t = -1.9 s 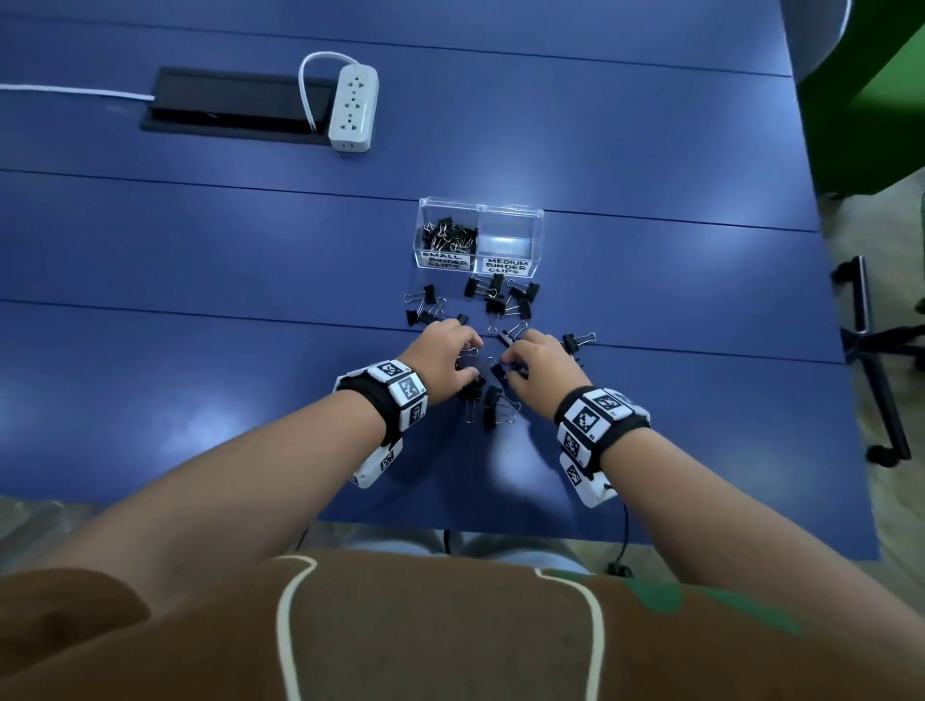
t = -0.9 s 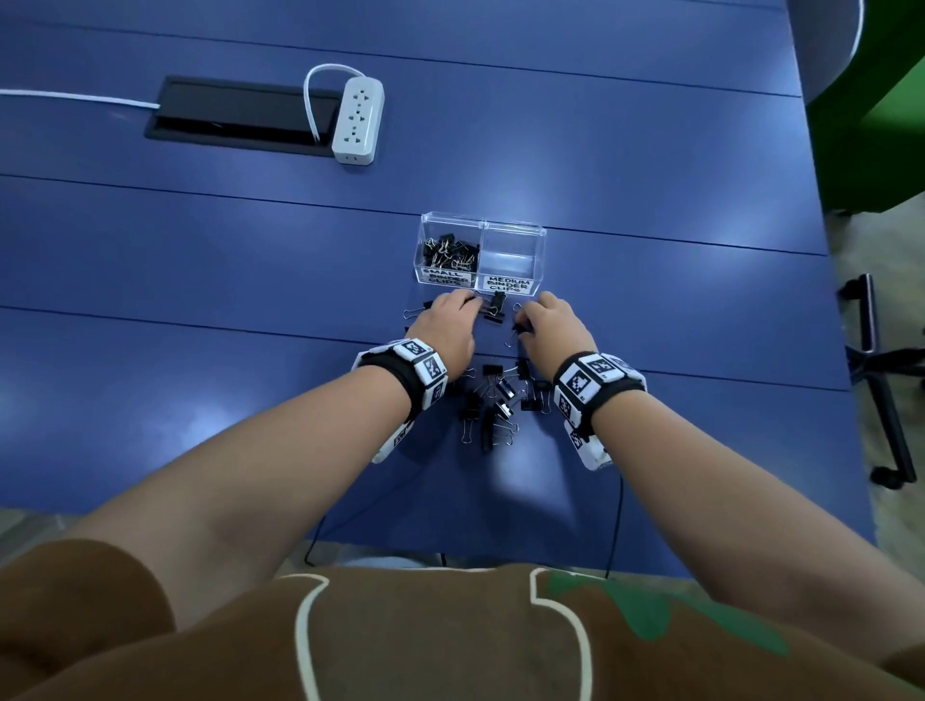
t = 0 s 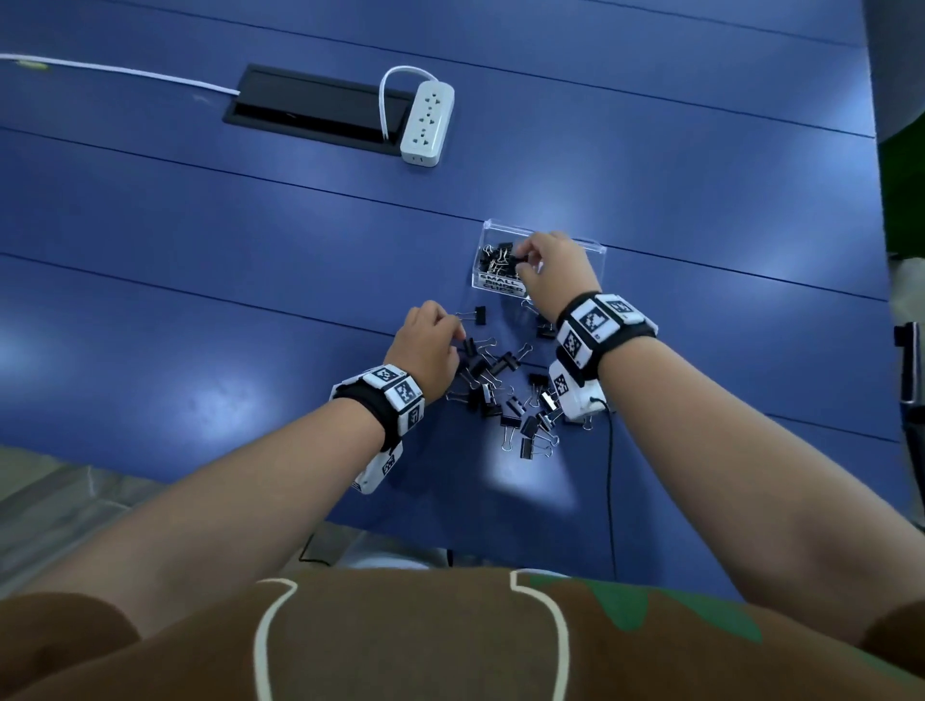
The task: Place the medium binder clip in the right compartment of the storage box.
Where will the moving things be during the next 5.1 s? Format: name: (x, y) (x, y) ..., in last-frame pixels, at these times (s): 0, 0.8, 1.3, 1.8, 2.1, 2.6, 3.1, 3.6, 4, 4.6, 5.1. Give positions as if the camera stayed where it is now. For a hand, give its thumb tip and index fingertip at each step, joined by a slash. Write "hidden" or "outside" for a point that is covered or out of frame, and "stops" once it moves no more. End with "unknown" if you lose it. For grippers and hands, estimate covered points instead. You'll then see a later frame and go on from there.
black binder clip: (616, 383) (616, 383) (616, 383) (616, 383) (616, 383) (621, 382) (607, 401) (607, 313) (573, 280) hidden hidden
black binder clip: hidden (589, 347) (589, 347) (589, 347) (589, 347) (589, 347) (589, 347) (589, 347) (589, 347) (603, 366) (604, 348)
left hand: (447, 346)/(457, 338) (455, 394)/(474, 374) (480, 406)/(489, 394) (518, 433)/(535, 420) (503, 419)/(516, 410) (534, 386)/(532, 377) (529, 386)/(551, 362) (534, 403)/(542, 386) (520, 399)/(531, 393) (563, 268)/(586, 252) (528, 355)/(548, 342)
right hand: (527, 264)/(518, 259) (549, 389)/(527, 381) (559, 428)/(552, 425) (619, 427)/(609, 416) (591, 429)/(589, 426) (621, 393)/(613, 374) (603, 412)/(610, 398) (607, 330)/(610, 312) (593, 284)/(592, 270) (599, 366)/(596, 366) (591, 353)/(593, 351)

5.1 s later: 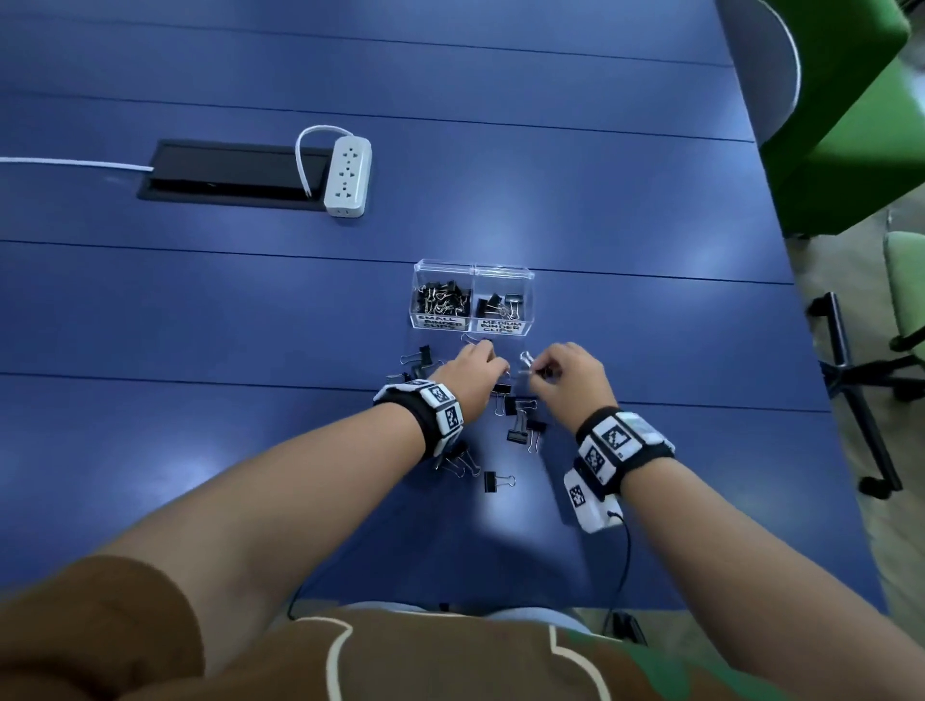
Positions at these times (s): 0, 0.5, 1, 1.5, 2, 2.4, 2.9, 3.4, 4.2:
black binder clip: (546, 370) (512, 301) hidden hidden hidden hidden hidden hidden hidden
black binder clip: hidden hidden (492, 419) (492, 419) (492, 419) (492, 419) (492, 419) (492, 419) (490, 396)
black binder clip: (516, 437) (516, 437) (521, 439) (528, 443) (513, 425) (513, 425) (513, 425) (514, 408) hidden
black binder clip: (536, 426) (536, 426) (535, 422) (534, 418) (533, 415) (540, 332) hidden hidden hidden
left hand: (477, 388)/(495, 371) (476, 403)/(485, 382) (482, 400)/(479, 390) (485, 403)/(491, 392) (469, 413)/(482, 395) (470, 400)/(477, 387) (483, 297)/(490, 280) (472, 327)/(484, 317) (427, 369)/(432, 364)
right hand: (535, 377)/(537, 375) (517, 306)/(515, 295) (525, 412)/(516, 406) (550, 441)/(535, 426) (539, 424)/(524, 418) (529, 338)/(522, 334) (533, 349)/(517, 342) (516, 415)/(510, 410) (494, 399)/(485, 393)

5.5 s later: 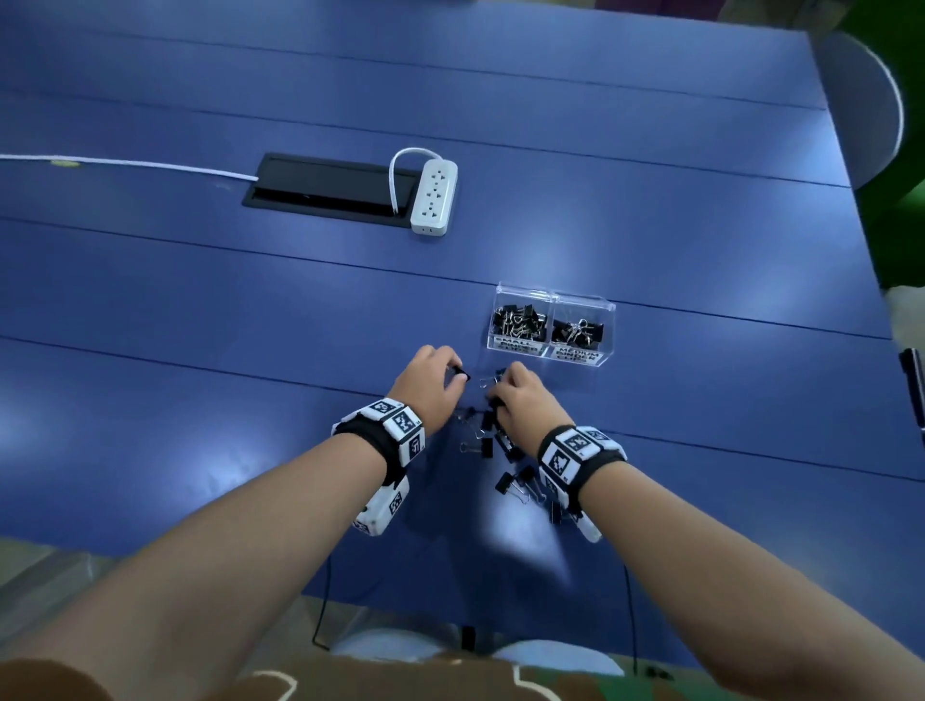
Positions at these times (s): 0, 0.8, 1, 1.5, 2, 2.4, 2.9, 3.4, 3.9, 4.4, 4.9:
black binder clip: (555, 377) (555, 377) (555, 377) (531, 403) hidden hidden hidden hidden hidden hidden hidden
black binder clip: (520, 450) (520, 450) (520, 450) (520, 450) (520, 450) (520, 450) (520, 450) (535, 446) (609, 342) hidden hidden
black binder clip: hidden hidden (505, 436) (505, 436) (504, 433) (528, 411) (583, 323) hidden hidden hidden hidden
black binder clip: hidden hidden hidden (490, 417) (489, 410) (472, 409) (477, 403) (567, 321) hidden hidden hidden
left hand: (463, 374)/(459, 369) (564, 327)/(578, 316) (509, 363)/(521, 358) (478, 422)/(498, 399) (479, 410)/(487, 404) (463, 415)/(480, 387) (471, 405)/(472, 400) (567, 327)/(564, 318) (541, 350)/(553, 339) (482, 465)/(492, 442) (496, 497)/(516, 467)
right hand: (503, 404)/(495, 400) (607, 359)/(601, 346) (586, 328)/(578, 314) (538, 406)/(527, 394) (509, 443)/(514, 441) (522, 421)/(528, 412) (581, 330)/(580, 317) (534, 452)/(527, 445) (605, 350)/(602, 345) (546, 482)/(536, 468) (547, 502)/(529, 470)

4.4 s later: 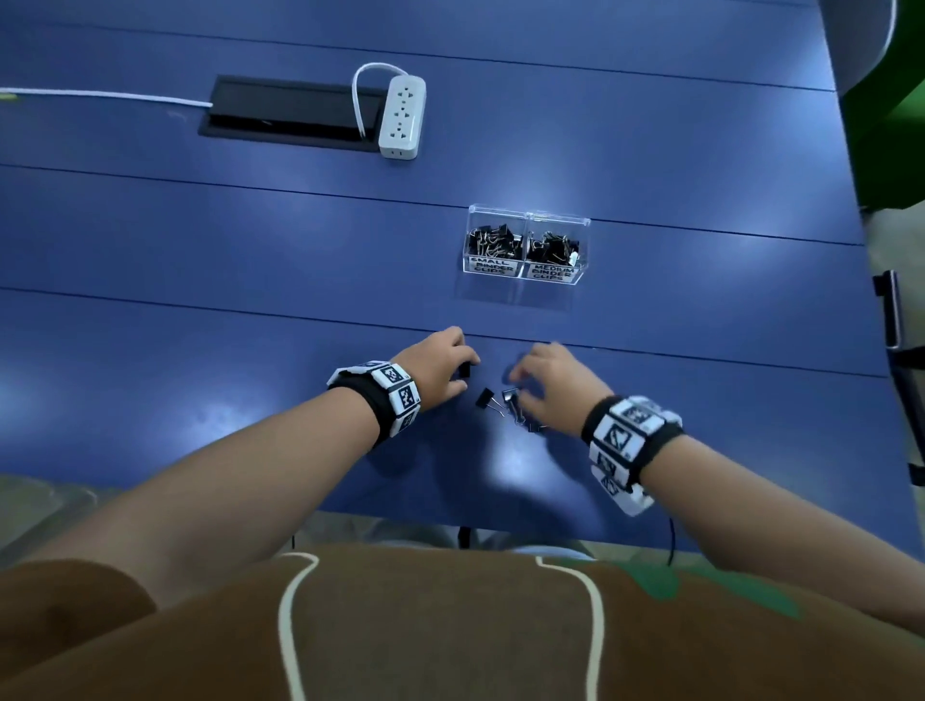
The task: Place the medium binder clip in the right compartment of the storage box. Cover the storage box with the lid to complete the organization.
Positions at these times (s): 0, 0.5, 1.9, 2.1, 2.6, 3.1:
clear plastic box lid: (529, 215) (529, 215) (529, 215) (535, 219) (530, 221) (527, 241)
left hand: (462, 385)/(472, 364) (476, 412)/(495, 385) (552, 227)/(547, 224) (512, 215)/(515, 217) (477, 193)/(468, 206) (482, 225)/(472, 201)
right hand: (524, 394)/(514, 383) (525, 414)/(508, 386) (567, 218)/(565, 218) (562, 227)/(556, 232) (593, 201)/(584, 228) (568, 230)/(572, 225)

